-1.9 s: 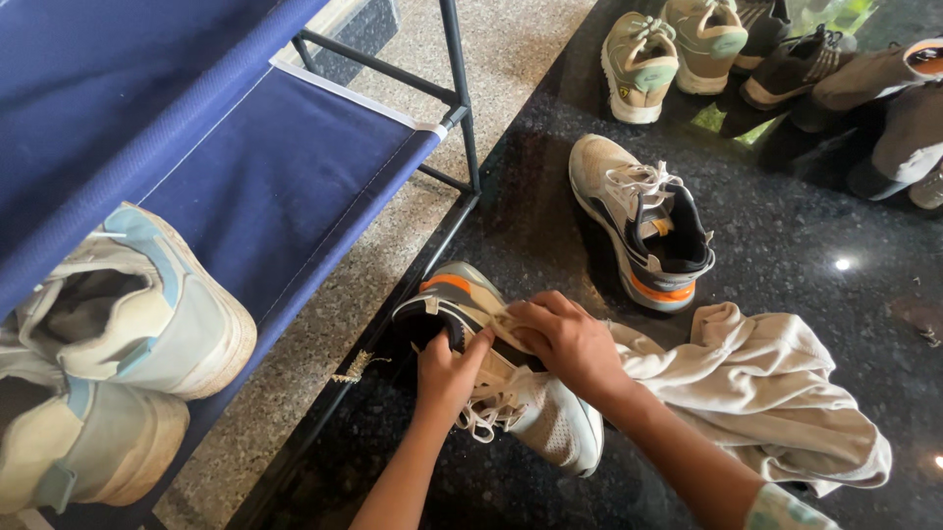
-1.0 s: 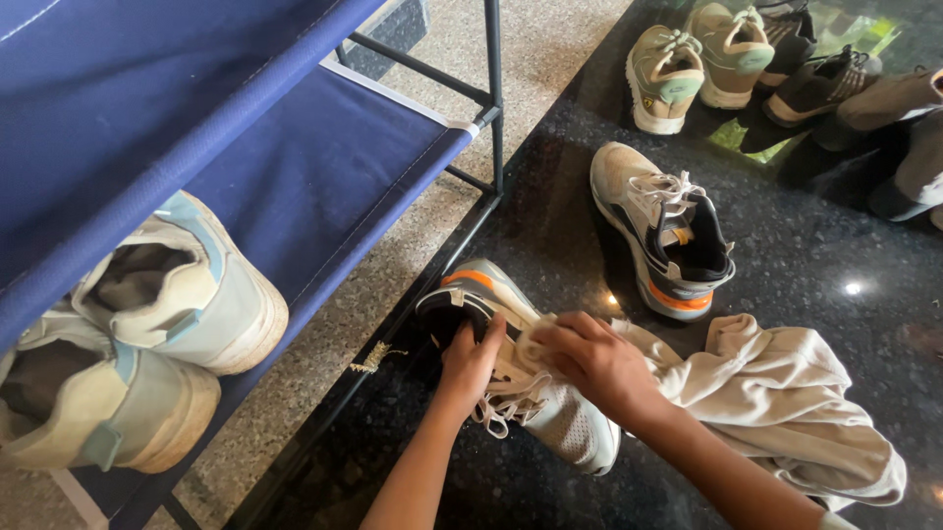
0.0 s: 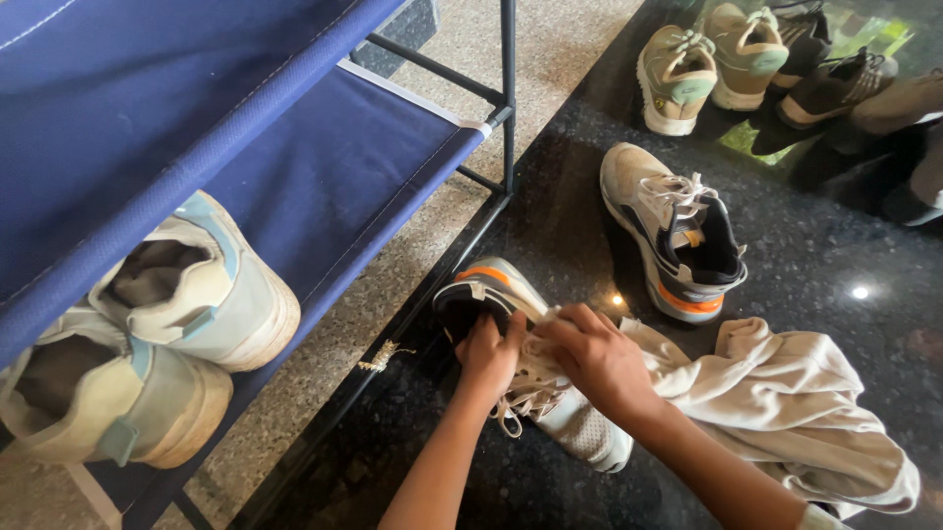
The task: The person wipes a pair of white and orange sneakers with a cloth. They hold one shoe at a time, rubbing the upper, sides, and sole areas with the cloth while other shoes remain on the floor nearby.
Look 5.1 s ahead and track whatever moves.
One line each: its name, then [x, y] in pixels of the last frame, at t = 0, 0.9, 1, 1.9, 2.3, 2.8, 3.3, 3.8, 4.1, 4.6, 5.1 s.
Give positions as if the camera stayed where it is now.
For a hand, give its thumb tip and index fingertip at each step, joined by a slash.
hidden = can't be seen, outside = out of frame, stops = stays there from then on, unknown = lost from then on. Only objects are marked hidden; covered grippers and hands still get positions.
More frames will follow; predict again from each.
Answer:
right hand: [552, 353]/[540, 333] [569, 366]/[560, 339] [595, 391]/[584, 360] [610, 449]/[593, 419] [592, 415]/[584, 390] [585, 377]/[576, 349] [611, 423]/[603, 386] [615, 442]/[615, 406] [587, 380]/[580, 349] [602, 376]/[594, 348] [617, 405]/[612, 367]

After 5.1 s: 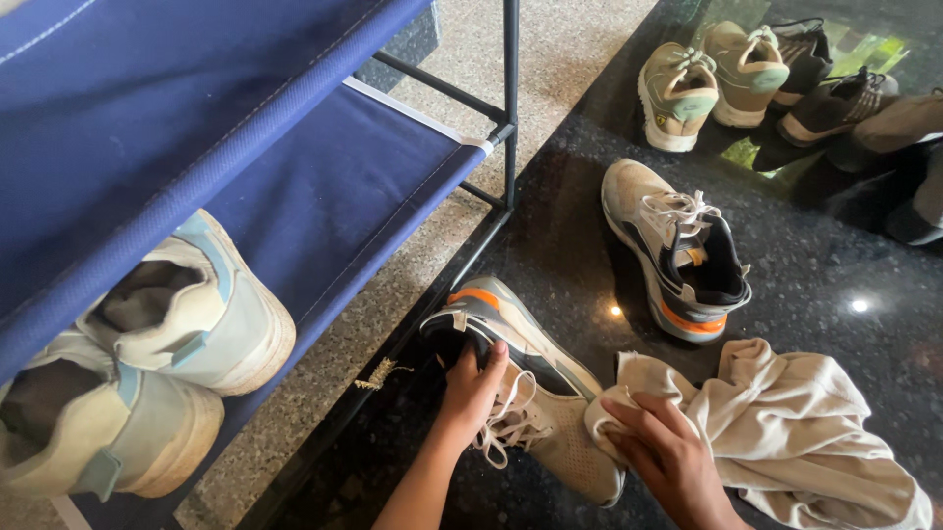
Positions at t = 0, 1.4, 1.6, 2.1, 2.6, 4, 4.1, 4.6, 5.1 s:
beige cloth: [781, 434] [695, 380] [712, 389] [723, 421] [737, 434] [820, 446] [799, 441] [787, 447] [791, 443]
left hand: [501, 344]/[491, 333] [498, 350]/[491, 328] [499, 348]/[496, 335] [510, 340]/[496, 335] [513, 340]/[500, 335] [542, 388]/[499, 383] [542, 392]/[509, 404] [530, 387]/[508, 393] [535, 379]/[512, 397]
right hand: [613, 436]/[607, 396] [488, 303]/[478, 283] [560, 360]/[549, 342] [628, 465]/[620, 425] [630, 508]/[622, 470] [879, 383]/[892, 358] [836, 379]/[829, 360] [596, 468]/[590, 434] [596, 459]/[590, 431]

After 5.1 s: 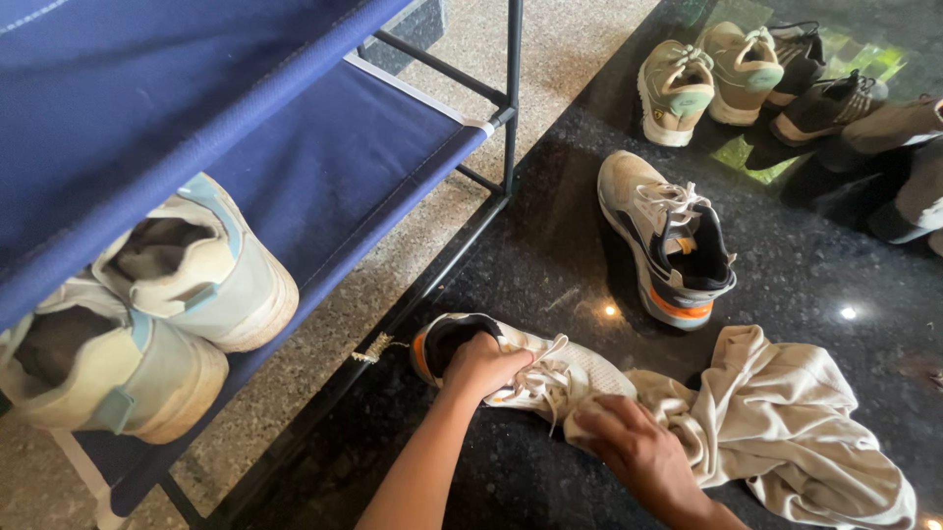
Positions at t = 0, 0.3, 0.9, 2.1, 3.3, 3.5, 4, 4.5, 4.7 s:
white and orange sneaker: [523, 372] [521, 369] [523, 364] [539, 355] [543, 356] [546, 359] [556, 357] [554, 356] [563, 351]
beige cloth: [769, 423] [782, 431] [789, 425] [791, 451] [780, 443] [771, 438] [777, 436] [760, 423] [726, 422]
left hand: [530, 359]/[508, 376] [528, 356]/[508, 367] [533, 350]/[513, 356] [514, 332]/[526, 332] [512, 335]/[520, 326] [512, 339]/[528, 327] [515, 340]/[537, 328] [536, 341]/[525, 335] [541, 426]/[520, 352]
right hand: [586, 436]/[581, 409] [595, 361]/[594, 343] [591, 380]/[588, 359] [545, 363]/[544, 334] [545, 368]/[549, 342] [546, 389]/[546, 360] [555, 395]/[554, 365] [641, 320]/[636, 308] [718, 344]/[705, 344]

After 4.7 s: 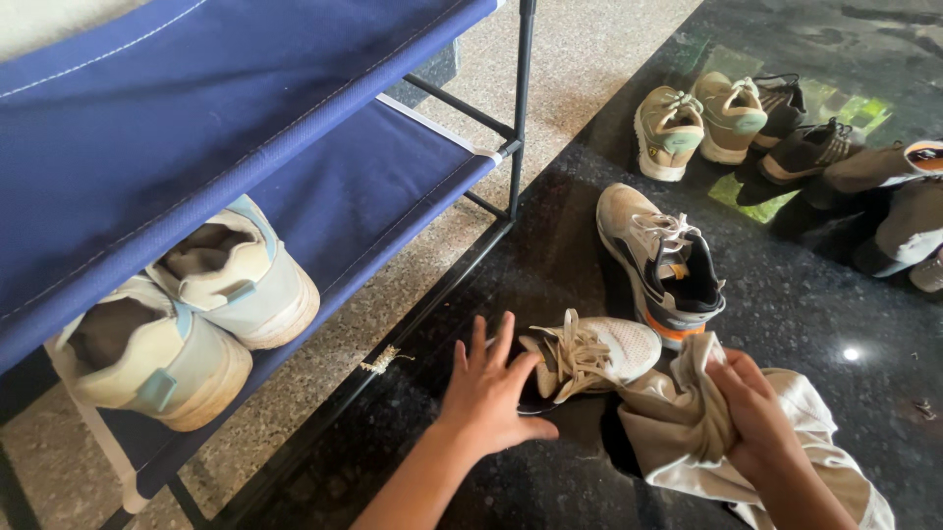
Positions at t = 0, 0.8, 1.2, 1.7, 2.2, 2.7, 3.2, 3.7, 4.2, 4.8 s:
white and orange sneaker: [567, 361] [534, 352] [527, 347] [518, 346] [516, 345] [521, 342] stops
beige cloth: [722, 431] [725, 429] [740, 420] [717, 416] [726, 401] [697, 408] [712, 414] [704, 409] [692, 406] [683, 381]
left hand: [547, 431]/[527, 362] [535, 380]/[494, 351] [518, 364]/[490, 360] [496, 355]/[483, 366] [495, 353]/[485, 361] [504, 350]/[490, 363] [518, 355]/[490, 352] [516, 353]/[492, 354] [520, 343]/[493, 351] [540, 371]/[494, 343]
right hand: [713, 357]/[701, 358] [721, 359]/[711, 353] [604, 337]/[610, 311] [530, 389]/[525, 363] [543, 301]/[545, 279] [551, 460]/[543, 431] [551, 406]/[551, 379] [548, 361]/[550, 339] [541, 437]/[548, 410] [548, 282]/[556, 264]

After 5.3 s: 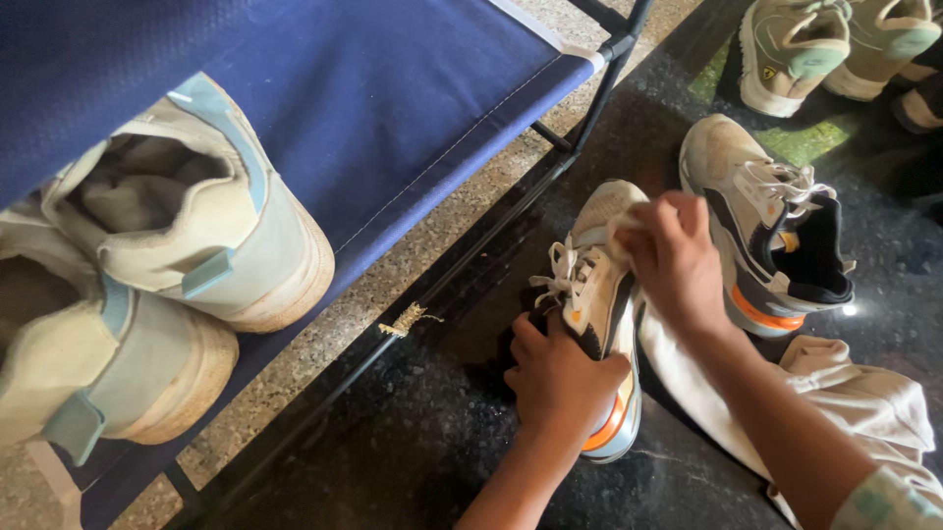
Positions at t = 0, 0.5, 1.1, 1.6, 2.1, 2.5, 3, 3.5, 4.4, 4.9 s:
white and orange sneaker: [597, 317] [605, 315] [606, 314] [602, 310] [594, 305] [594, 302] [607, 302] [612, 305] [618, 320] [625, 339]
beige cloth: [818, 400] [813, 407] [812, 404] [736, 360] [797, 390] [799, 393] [808, 418] [803, 421] [817, 434] [842, 463]
left hand: [620, 364]/[557, 317] [627, 363]/[566, 322] [621, 358]/[566, 314] [618, 357]/[558, 314] [615, 352]/[560, 312] [617, 352]/[559, 311] [622, 336]/[558, 315] [621, 332]/[557, 310] [624, 334]/[562, 312] [627, 343]/[544, 302]
right hand: [629, 234]/[637, 216] [615, 322]/[626, 289] [608, 330]/[615, 296] [648, 190]/[657, 177] [653, 244]/[662, 221] [645, 218]/[662, 211] [635, 417]/[640, 381] [623, 448]/[619, 409] [628, 413]/[634, 375] [845, 443]/[827, 418]

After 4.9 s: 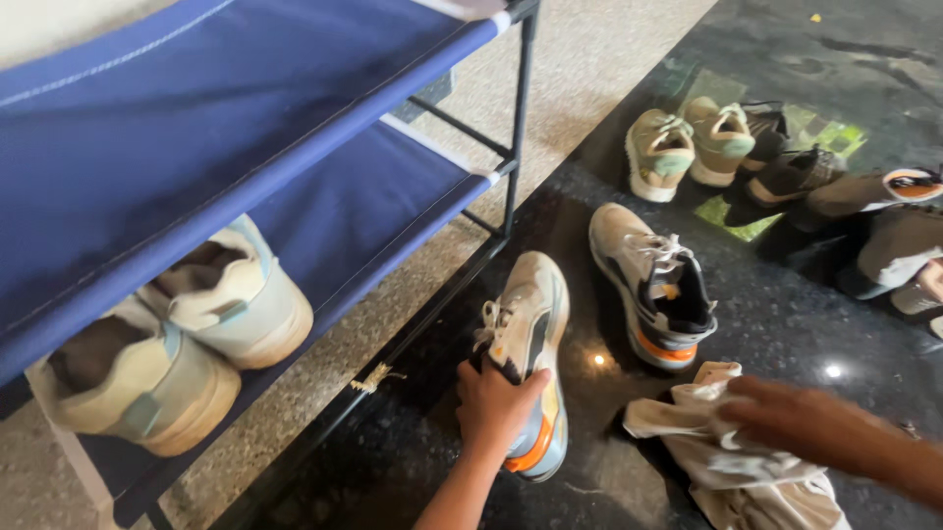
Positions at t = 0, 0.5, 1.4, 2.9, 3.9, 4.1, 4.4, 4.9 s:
white and orange sneaker: [523, 361] [565, 365] [631, 333] stops
white and orange sneaker: [653, 284] [653, 284] [653, 284] [687, 379] [699, 382] [690, 380] [689, 380] [668, 379]
beige cloth: [737, 456] [870, 436] outside [917, 350] [879, 365] [884, 362] [885, 368] [857, 376]
left hand: [549, 375]/[491, 355] [578, 393]/[526, 346] [731, 388]/[715, 332] [710, 407]/[675, 397] [731, 406]/[684, 401] [722, 408]/[686, 417] [715, 403]/[670, 397] [680, 393]/[643, 396]
right hand: [737, 440]/[719, 421] [884, 342]/[879, 311] [933, 328]/outside [759, 362]/[759, 340] [716, 323]/[716, 305] [728, 370]/[720, 348] [713, 351]/[705, 329] [712, 409]/[714, 385]

